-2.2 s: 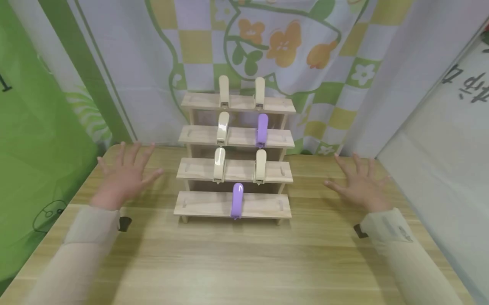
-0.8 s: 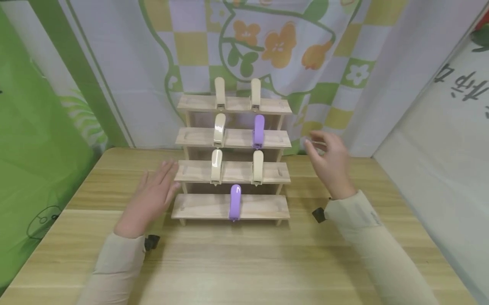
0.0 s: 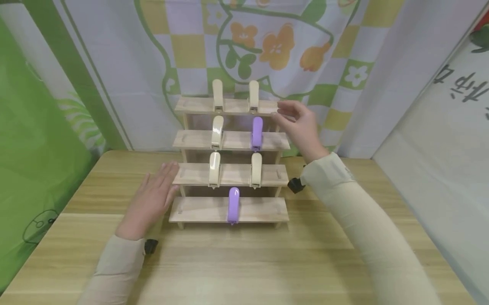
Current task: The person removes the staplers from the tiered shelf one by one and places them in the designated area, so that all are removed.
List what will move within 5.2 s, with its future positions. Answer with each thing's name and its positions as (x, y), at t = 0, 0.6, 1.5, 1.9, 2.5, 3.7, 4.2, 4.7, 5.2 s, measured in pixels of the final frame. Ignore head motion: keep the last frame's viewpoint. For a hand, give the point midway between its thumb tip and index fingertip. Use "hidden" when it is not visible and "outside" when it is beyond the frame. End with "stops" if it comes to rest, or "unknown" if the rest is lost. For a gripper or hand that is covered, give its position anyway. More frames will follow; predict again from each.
cream stapler: (254, 95) (254, 95) (254, 94) (253, 95) (257, 99) (313, 121) (336, 139) (345, 153) (350, 161)
right hand: (277, 110) (262, 102) (257, 100) (259, 100) (266, 105) (321, 128) (343, 144) (352, 157) (357, 165)

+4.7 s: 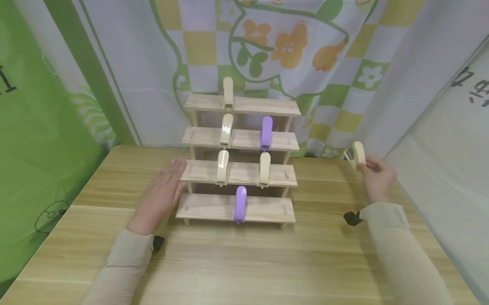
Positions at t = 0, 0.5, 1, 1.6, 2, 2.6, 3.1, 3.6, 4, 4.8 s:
cream stapler: (356, 155) (361, 164) (361, 170) (360, 171) stops
right hand: (362, 159) (367, 168) (367, 173) (367, 175) (368, 177) (366, 161) (337, 140) (301, 121) (272, 106) (244, 99)

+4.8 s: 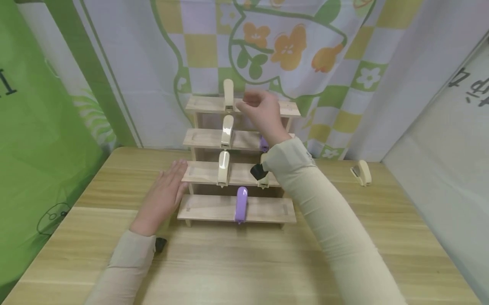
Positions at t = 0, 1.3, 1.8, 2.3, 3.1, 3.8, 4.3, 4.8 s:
cream stapler: (228, 94) (228, 93) (229, 94) (242, 93) (285, 110) (331, 137) (337, 152) (333, 163)
right hand: (244, 100) (233, 102) (238, 102) (250, 101) (292, 120) (337, 143) (343, 158) (338, 168)

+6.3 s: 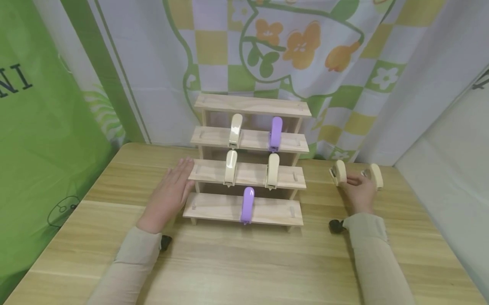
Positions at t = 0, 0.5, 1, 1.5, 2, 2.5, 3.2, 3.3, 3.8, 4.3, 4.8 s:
purple stapler: (276, 133) (276, 133) (276, 133) (276, 133) (276, 133) (276, 133) (276, 132) (276, 132) (273, 131) (274, 132) (286, 134)
right hand: (343, 179) (347, 177) (343, 163) (324, 158) (301, 151) (284, 142) (277, 138) (278, 138) (279, 137) (282, 138) (294, 141)

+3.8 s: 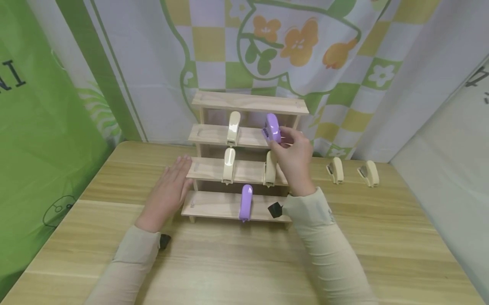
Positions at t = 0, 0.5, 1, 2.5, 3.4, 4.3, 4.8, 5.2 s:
purple stapler: (272, 129) (273, 130) (285, 132) (341, 158) (366, 177) (379, 190) (385, 192) (387, 194)
right hand: (277, 135) (280, 136) (292, 138) (347, 166) (373, 183) (386, 194) (392, 197) (393, 198)

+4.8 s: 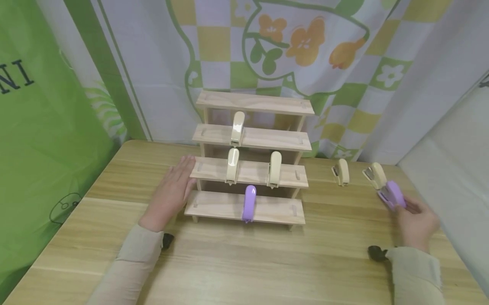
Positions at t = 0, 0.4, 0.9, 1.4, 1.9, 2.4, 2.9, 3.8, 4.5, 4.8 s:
right hand: (400, 200) (400, 202) (397, 204) (406, 196) (379, 183) (341, 181) (312, 170) (263, 147) (243, 134) (240, 133)

